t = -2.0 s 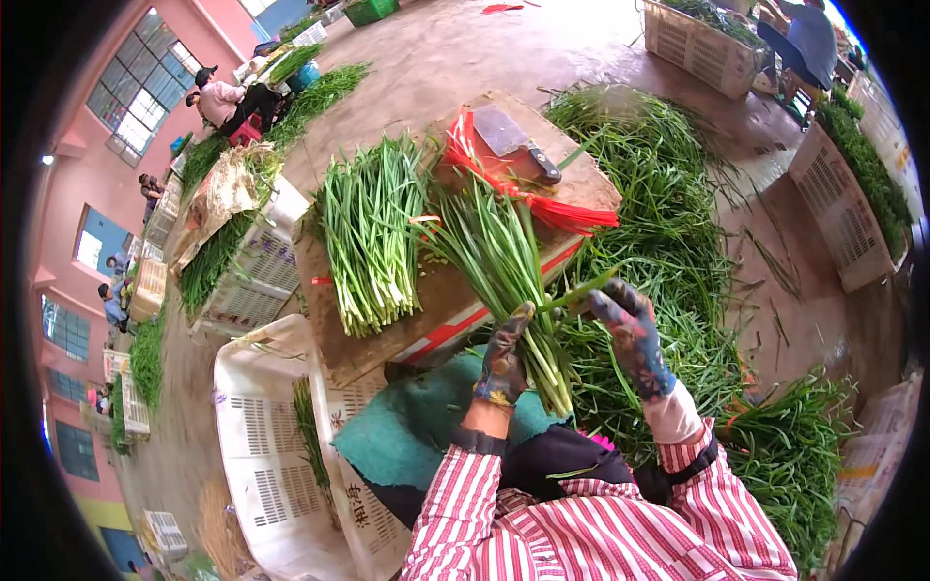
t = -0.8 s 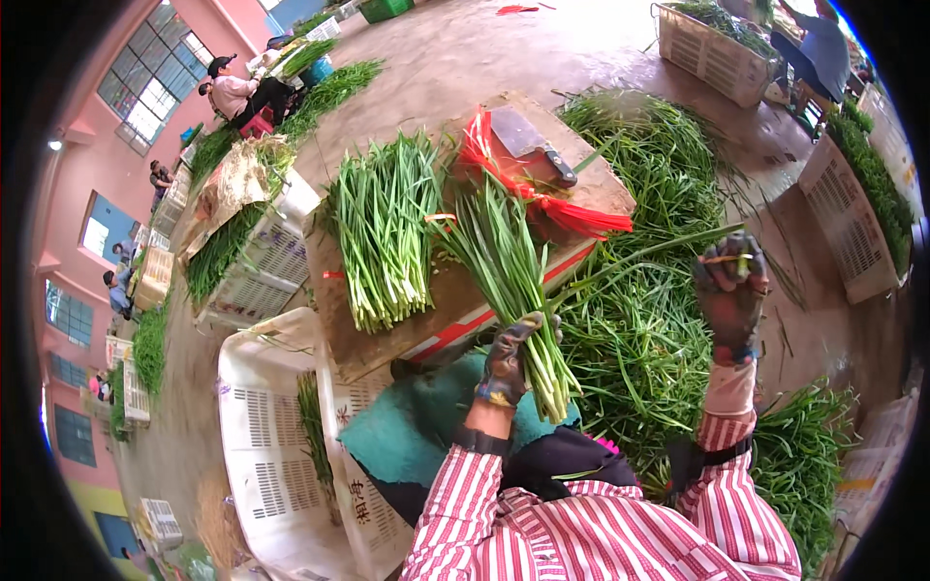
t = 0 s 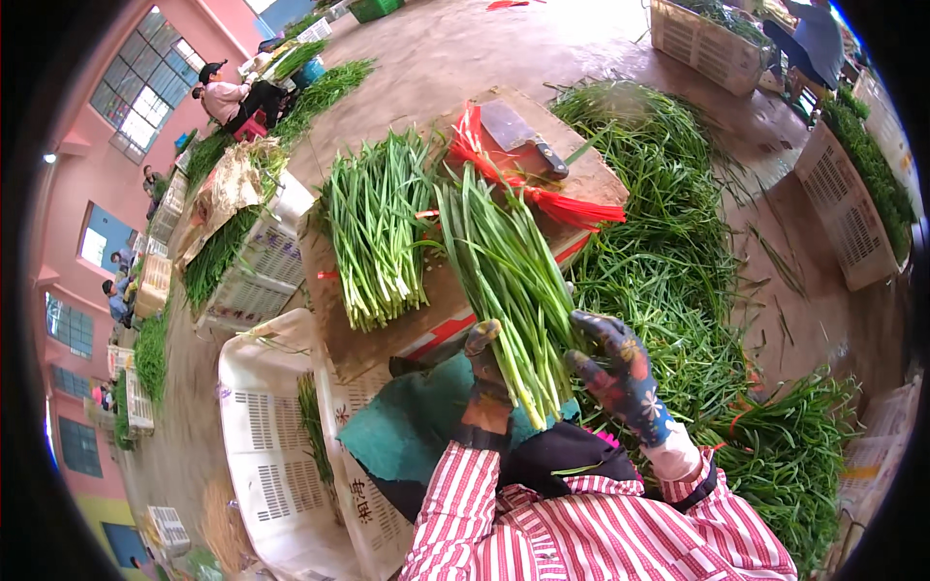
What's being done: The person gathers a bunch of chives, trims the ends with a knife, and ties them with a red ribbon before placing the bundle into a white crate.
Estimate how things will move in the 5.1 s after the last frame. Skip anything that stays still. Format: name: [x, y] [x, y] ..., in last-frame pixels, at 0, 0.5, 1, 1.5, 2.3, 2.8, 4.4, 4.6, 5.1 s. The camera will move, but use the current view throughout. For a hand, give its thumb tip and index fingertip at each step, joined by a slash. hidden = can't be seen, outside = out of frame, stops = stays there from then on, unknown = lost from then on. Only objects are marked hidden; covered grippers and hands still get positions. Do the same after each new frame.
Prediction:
handful of green chives: [511, 293] [517, 287] [524, 284] [526, 283] [537, 274] [546, 274] [525, 282] stops
single chive leaf: hidden hidden hidden hidden hidden hidden [584, 294] [660, 254] hidden
left hand: [495, 327]/[519, 301] [501, 321]/[525, 303] [525, 310]/[546, 289] [541, 309]/[551, 288] [549, 300]/[564, 279] [555, 310]/[565, 294] [533, 297]/[560, 282] [533, 291]/[562, 276] [540, 294]/[571, 277]
right hand: [577, 360]/[582, 319] [536, 375]/[558, 358] [557, 350]/[567, 346] [633, 373]/[627, 377] [588, 347]/[608, 301] [604, 334]/[597, 312] [629, 314]/[630, 307] [771, 312]/[767, 301] [591, 342]/[595, 308]

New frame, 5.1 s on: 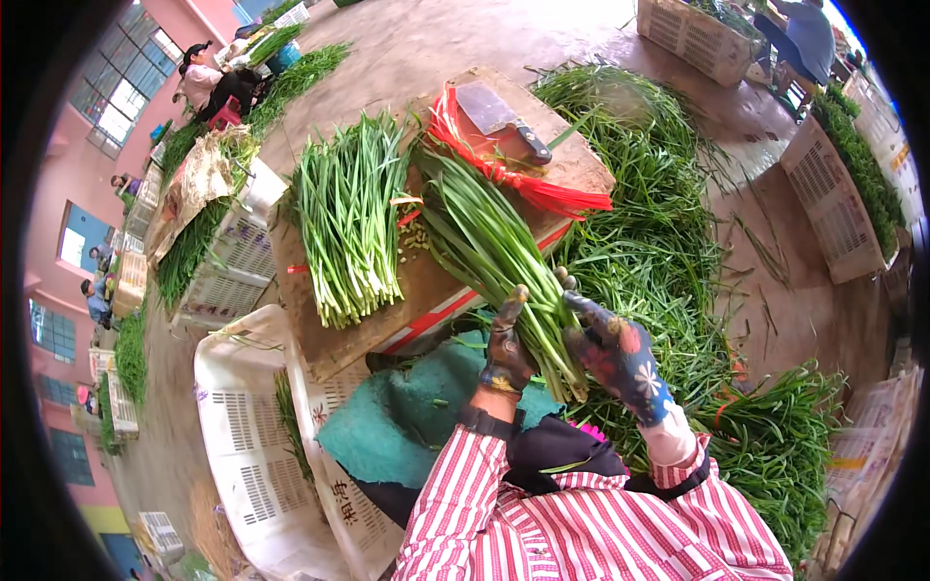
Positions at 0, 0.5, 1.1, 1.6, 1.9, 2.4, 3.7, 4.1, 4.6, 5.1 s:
handful of green chives: [506, 270] [506, 269] [509, 267] [507, 266] [510, 272] [510, 279] [527, 270] stops
single chive leaf: hidden hidden hidden hidden [547, 250] [680, 153] [723, 198] hidden hidden hidden
left hand: [518, 289]/[550, 269] [497, 292]/[524, 274] [504, 292]/[530, 280] [513, 292]/[546, 282] [533, 298]/[559, 282] [537, 301]/[545, 293] [548, 298]/[559, 293] [549, 305]/[569, 289] [542, 300]/[564, 283] [542, 298]/[565, 288]
right hand: [574, 340]/[578, 303] [599, 318]/[594, 299] [581, 294]/[585, 272] [560, 293]/[564, 292] [572, 306]/[568, 307] [671, 283]/[665, 275] [695, 318]/[696, 304] [606, 333]/[591, 334] [599, 336]/[585, 346] [579, 346]/[572, 321]

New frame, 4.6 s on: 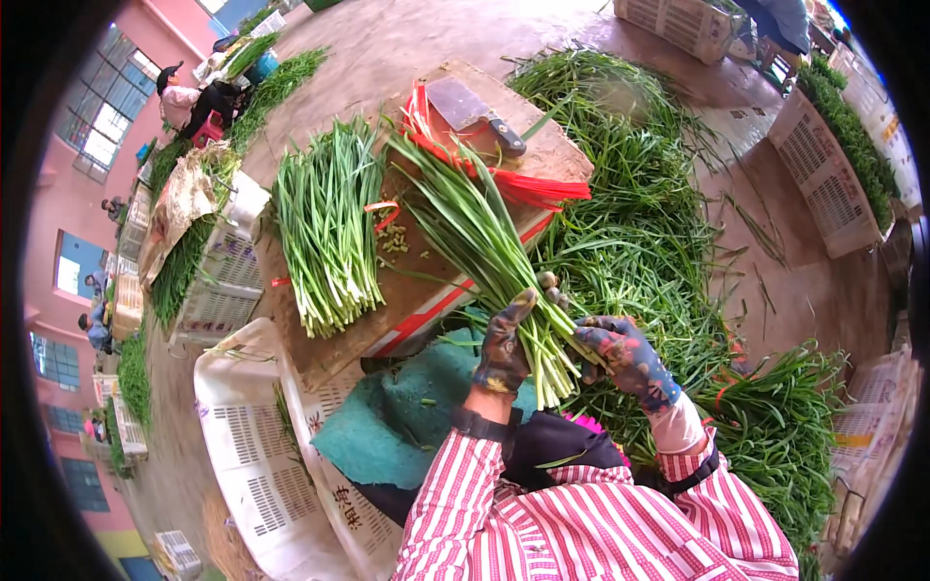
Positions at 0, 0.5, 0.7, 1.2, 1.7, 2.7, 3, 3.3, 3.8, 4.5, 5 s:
handful of green chives: [500, 267] [499, 264] [500, 262] [501, 265] [497, 265] [496, 269] [492, 262] [492, 261] [481, 224] [417, 199] hidden
left hand: [523, 297]/[546, 277] [524, 294]/[547, 282] [532, 289]/[550, 283] [528, 285]/[544, 285] [523, 294]/[538, 288] [542, 306]/[538, 285] [541, 299]/[534, 269] [546, 303]/[520, 240] [560, 319]/[557, 283] [472, 297]/[477, 269] [327, 225]/[278, 213]
right hand: [583, 330]/[571, 341] [564, 342]/[554, 317] [571, 350]/[575, 323] [640, 396]/[642, 380] [571, 330]/[579, 322] [597, 352]/[593, 359] [638, 364]/[631, 365] [594, 390]/[584, 374] [674, 328]/[649, 311] [471, 366]/[471, 347] [323, 289]/[324, 298]

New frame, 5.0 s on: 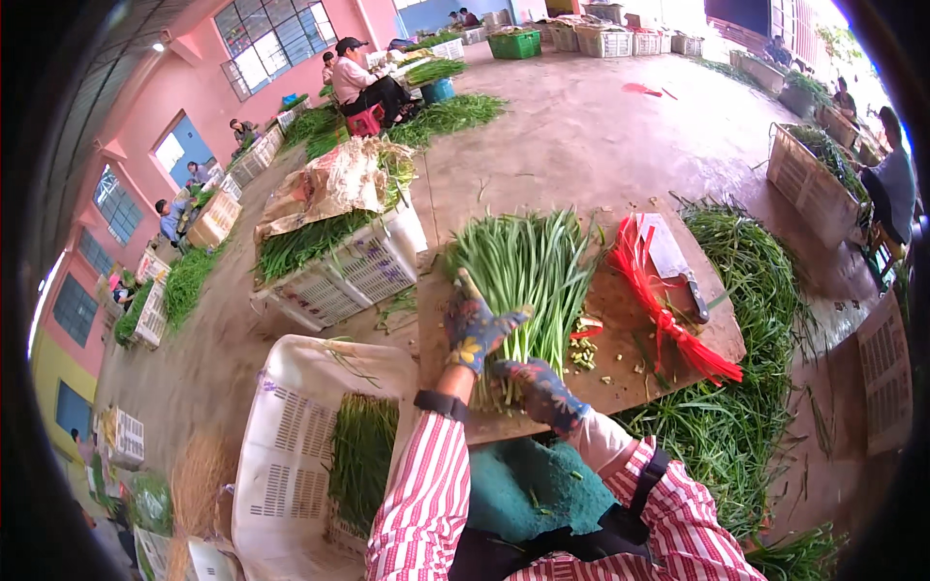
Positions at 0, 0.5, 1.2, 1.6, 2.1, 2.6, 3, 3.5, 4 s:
single red ribbon: [584, 330] [584, 330] [584, 330] [584, 330] [592, 335] [600, 334] [596, 341] [554, 341] [507, 341]
left hand: [530, 306]/[485, 267] [542, 339]/[493, 279] [515, 334]/[477, 280] [454, 337]/[430, 305] [457, 348]/[445, 336] [460, 343]/[451, 329] [464, 340]/[453, 331] [473, 330]/[474, 330] [490, 327]/[483, 334]
right hand: [518, 368]/[504, 372] [561, 400]/[542, 407] [621, 324]/[626, 333] [603, 322]/[613, 322] [602, 320]/[592, 336] [606, 331]/[618, 335] [608, 322]/[626, 328] [529, 322]/[547, 336] [512, 342]/[524, 345]

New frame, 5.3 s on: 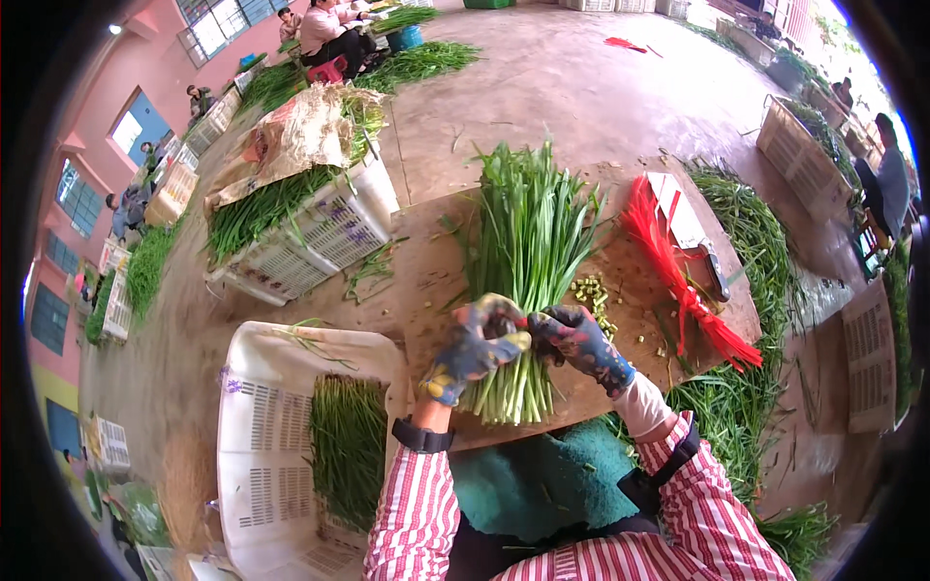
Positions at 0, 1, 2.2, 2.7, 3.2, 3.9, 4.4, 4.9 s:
large bundle of chives: [523, 279] [438, 202] [556, 275] [559, 273] [567, 260] [567, 264] [463, 205] [556, 343]
single red ribbon: [523, 325] hidden [490, 308] [504, 300] [529, 285] [530, 283] [470, 277] [530, 248]
left hand: [520, 338]/[508, 309] [447, 349]/[424, 303] [506, 335]/[484, 275] [507, 318]/[491, 285] [529, 320]/[507, 294] [521, 351]/[492, 285] [531, 300]/[467, 274] outside/[598, 529]
right hand: [540, 316]/[536, 336] [506, 360]/[503, 332] [499, 336]/[502, 348] [514, 320]/[516, 332] [537, 321]/[533, 295] [538, 329]/[547, 328] [499, 303]/[494, 301] [625, 262]/[617, 271]

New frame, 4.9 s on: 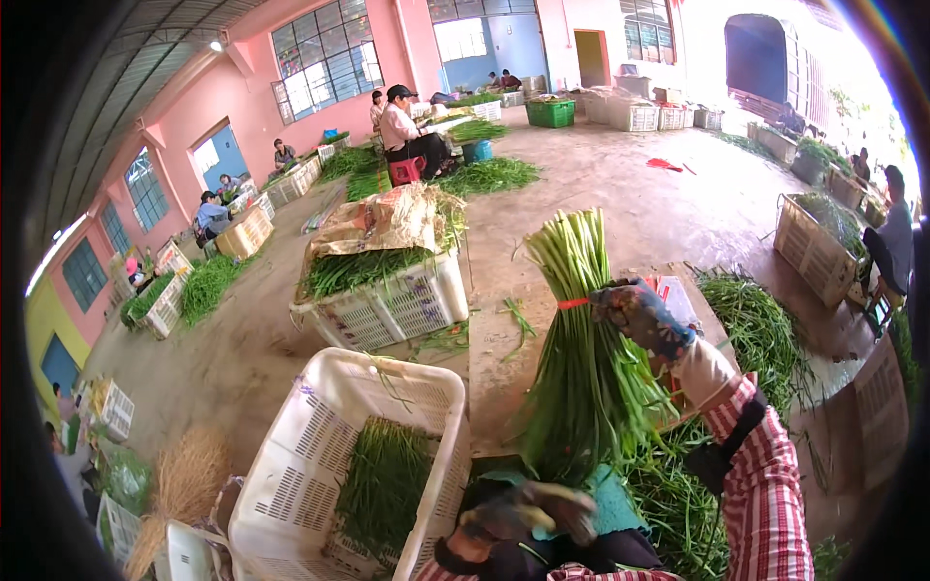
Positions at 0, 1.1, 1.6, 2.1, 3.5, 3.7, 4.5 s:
large bundle of chives: [584, 352] [615, 177] [612, 383] [606, 450] [443, 354] [466, 370] [493, 388]
single red ribbon: [574, 304] [602, 193] [664, 373] [591, 398] [493, 381] hidden hidden
left hand: [557, 519]/[605, 500] [427, 385]/[462, 370] [410, 442]/[409, 406] [605, 425]/[619, 385] [493, 373]/[481, 312] [511, 388]/[498, 337] [564, 412]/[561, 356]
right hand: [620, 294]/[617, 299] [658, 245]/[649, 230] [703, 353]/[687, 339] [643, 399]/[634, 396] [609, 399]/[597, 402] [696, 361]/[697, 355] [707, 332]/[711, 325]

